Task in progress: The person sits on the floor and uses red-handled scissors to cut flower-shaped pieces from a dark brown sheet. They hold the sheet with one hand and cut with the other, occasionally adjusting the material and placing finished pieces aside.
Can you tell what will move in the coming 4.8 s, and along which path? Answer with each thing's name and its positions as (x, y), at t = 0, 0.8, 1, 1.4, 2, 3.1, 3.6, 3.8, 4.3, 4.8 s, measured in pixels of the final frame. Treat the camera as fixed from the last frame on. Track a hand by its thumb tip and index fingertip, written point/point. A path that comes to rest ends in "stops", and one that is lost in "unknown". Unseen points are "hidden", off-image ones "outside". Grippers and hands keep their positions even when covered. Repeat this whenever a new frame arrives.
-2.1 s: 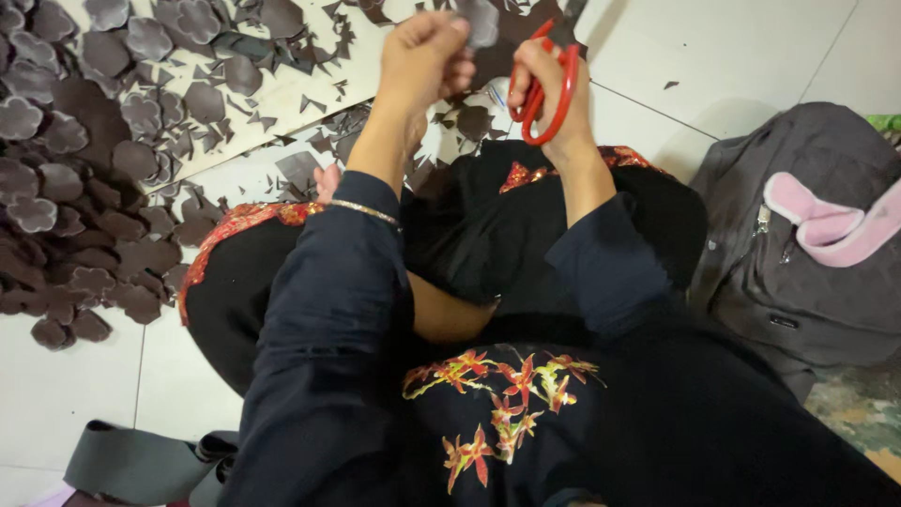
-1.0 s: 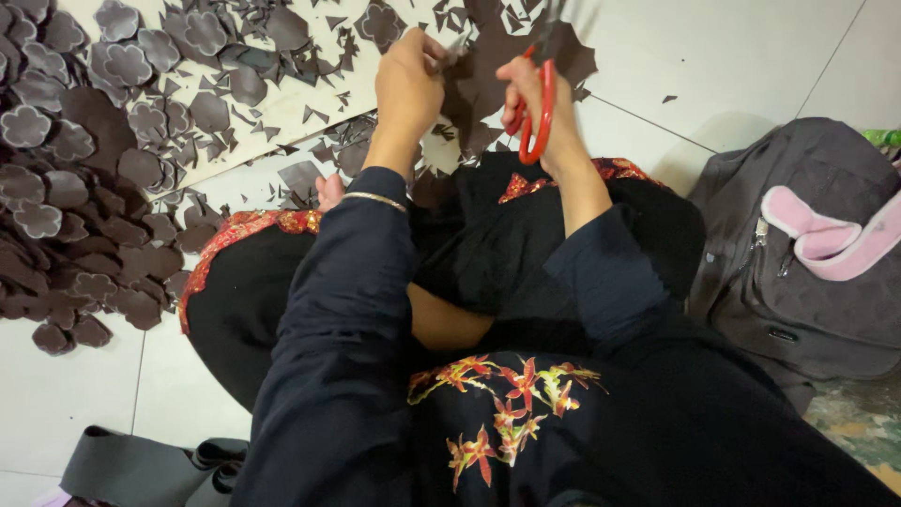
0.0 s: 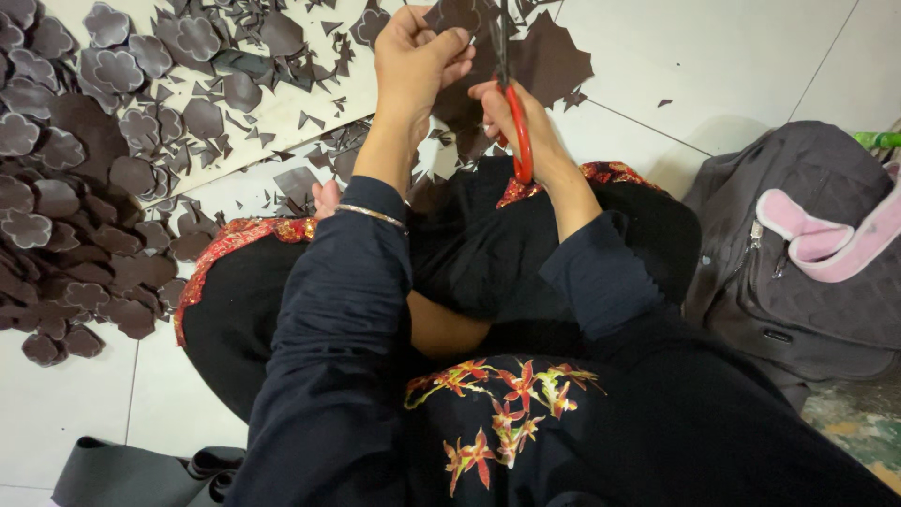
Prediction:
red-handled scissors: (510, 87) (510, 87) (508, 85) (507, 83) (507, 84) (519, 100) (522, 119) (520, 127) (518, 134) (519, 139)
dark brown flower-shaped piece: (458, 17) (469, 20) (466, 19) (462, 14) (465, 20) (474, 44) (481, 67) (483, 76) (481, 86) (484, 91)
left hand: (461, 26)/(452, 19) (473, 30)/(468, 8) (470, 26)/(465, 6) (461, 22)/(457, 25) (478, 28)/(470, 14) (471, 49)/(474, 55) (478, 74)/(480, 82) (479, 81)/(481, 89) (478, 88)/(478, 96) (483, 94)/(483, 102)
right hand: (483, 79)/(467, 87) (492, 73)/(471, 103) (497, 74)/(478, 109) (496, 77)/(491, 116) (495, 75)/(485, 114) (508, 95)/(480, 118) (515, 117)/(482, 130) (515, 130)/(481, 136) (515, 132)/(486, 149) (511, 138)/(480, 149)

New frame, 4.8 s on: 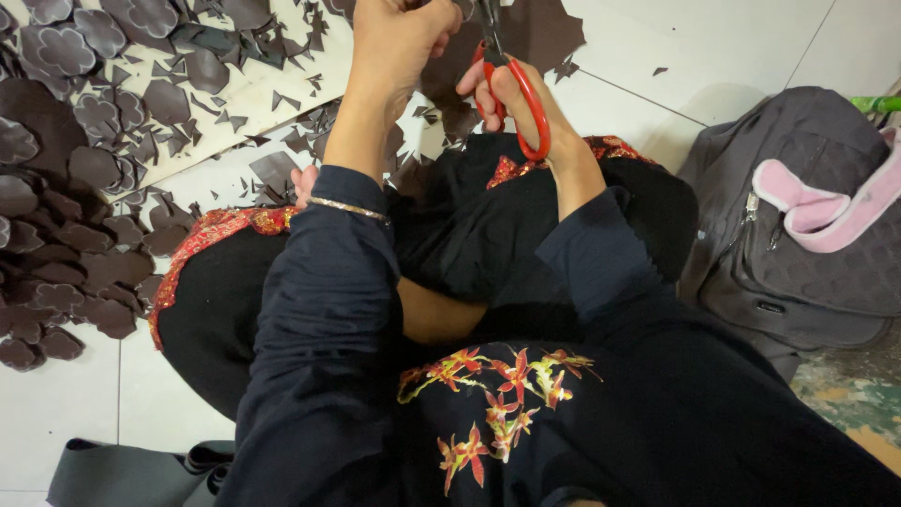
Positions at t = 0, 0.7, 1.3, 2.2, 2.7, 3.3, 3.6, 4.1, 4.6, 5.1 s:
red-handled scissors: (500, 63) (494, 105) (493, 107) (488, 110) (487, 100) (481, 104) (477, 108) (473, 105) stops
dark brown flower-shaped piece: (456, 6) (455, 52) (446, 53) (449, 56) (450, 56) (448, 60) (447, 61) (446, 56) stops
left hand: (455, 10)/(455, 21) (450, 52)/(448, 61) (441, 29)/(434, 50) (448, 33)/(438, 56) (446, 44)/(439, 56) (446, 42)/(440, 55) (449, 42)/(442, 55) (446, 39)/(442, 47) (450, 34)/(443, 48) (455, 37)/(444, 53)
right hand: (489, 55)/(453, 84) (491, 99)/(463, 130) (483, 103)/(483, 142) (487, 105)/(473, 144) (463, 91)/(441, 101) (454, 96)/(440, 112) (475, 108)/(452, 129) (477, 99)/(440, 126) (479, 93)/(448, 129) (480, 83)/(435, 122)

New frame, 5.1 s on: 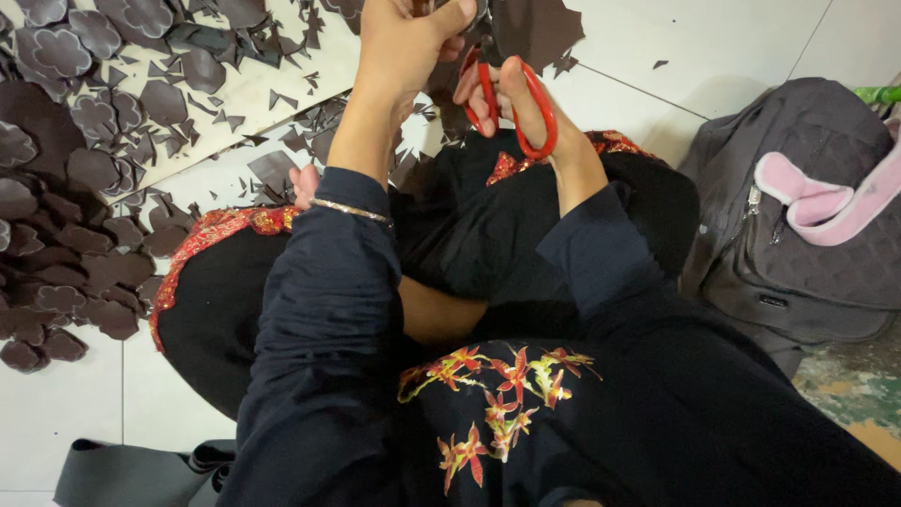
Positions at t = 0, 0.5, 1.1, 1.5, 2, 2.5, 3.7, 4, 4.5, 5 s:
red-handled scissors: (494, 68) (501, 67) (493, 67) (491, 62) (481, 43) (467, 41) (462, 12) outside outside outside
dark brown flower-shaped piece: (467, 10) (475, 12) (469, 14) (465, 10) outside outside outside outside outside outside
left hand: outside/(461, 12) outside/(470, 13) (471, 1)/(462, 14) outside/(460, 5) outside outside outside outside outside outside
right hand: (512, 43)/(448, 99) (529, 49)/(483, 110) (519, 49)/(458, 101) (515, 44)/(450, 99) (500, 15)/(459, 89) (434, 26)/(407, 42) (422, 2)/(415, 32) outside/(418, 20) outside/(426, 43) outside/(450, 54)

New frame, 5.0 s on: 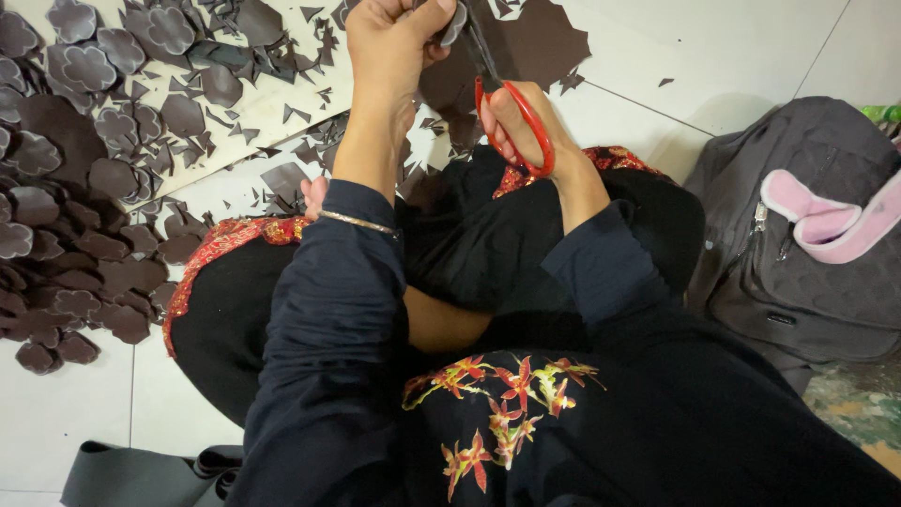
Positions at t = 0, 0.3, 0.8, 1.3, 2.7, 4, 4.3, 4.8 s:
red-handled scissors: (497, 85) (495, 94) (518, 89) (513, 74) (564, 57) (507, 68) stops
dark brown flower-shaped piece: (449, 21) (454, 34) (473, 33) (471, 20) (526, 26) (468, 5) stops
left hand: outside/(440, 9) outside/(443, 25) outside/(464, 22) outside/(464, 8) (524, 25)/(524, 1) outside outside outside
right hand: (489, 75)/(481, 124) (493, 86)/(459, 121) (511, 75)/(499, 120) (492, 64)/(475, 95) (512, 25)/(518, 43) (489, 55)/(466, 80) (510, 60)/(455, 83) (526, 65)/(476, 104)

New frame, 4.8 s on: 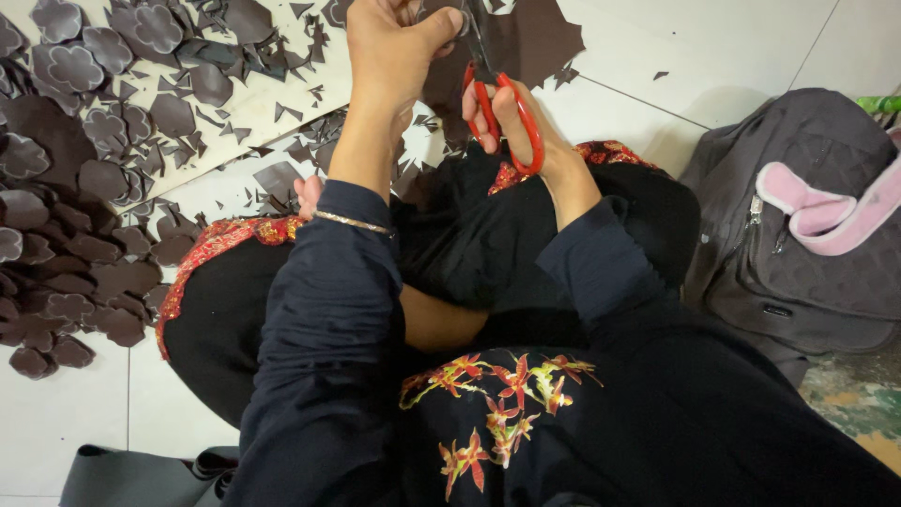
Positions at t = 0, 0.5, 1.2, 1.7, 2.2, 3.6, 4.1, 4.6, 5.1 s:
red-handled scissors: (490, 82) (503, 88) (761, 210) (719, 221) (683, 230) (659, 218) (702, 227) (508, 251) (531, 235)
dark brown flower-shaped piece: (448, 14) (451, 35) (108, 452) outside outside outside (447, 249) (478, 271) (491, 247)
left hand: (460, 0)/outside (459, 15)/(452, 14) (112, 467)/(43, 440) outside outside outside (462, 260)/(458, 234) (491, 283)/(488, 255) (481, 244)/(488, 231)
right hand: (507, 78)/(459, 114) (473, 73)/(463, 94) (724, 210)/(747, 216) (667, 277)/(680, 271) (630, 217)/(651, 201) (636, 215)/(681, 179) (653, 229)/(669, 211) (478, 273)/(485, 251) (504, 252)/(506, 238)

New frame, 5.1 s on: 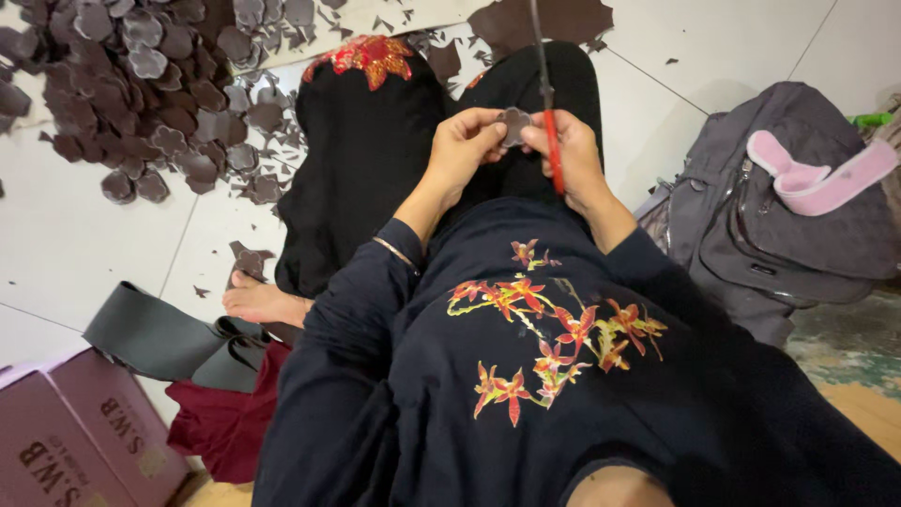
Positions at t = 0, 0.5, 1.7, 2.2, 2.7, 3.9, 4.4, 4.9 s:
red-handled scissors: (549, 115) (540, 135) (538, 193) (541, 198) (544, 202) (583, 153) (567, 154) (567, 147)
dark brown flower-shaped piece: (514, 127) (501, 145) (493, 150) (499, 157) (504, 164) (408, 73) (267, 15) hidden
left hand: (506, 121)/(512, 115) (500, 152)/(506, 129) (506, 156)/(489, 125) (512, 165)/(497, 133) (516, 171)/(501, 140) (420, 82)/(412, 58) outside unknown
right hand: (524, 127)/(527, 123) (521, 149)/(523, 149) (531, 231)/(510, 206) (549, 236)/(524, 222) (560, 243)/(520, 222) (575, 165)/(568, 186) (562, 161)/(553, 186) (571, 149)/(555, 180)

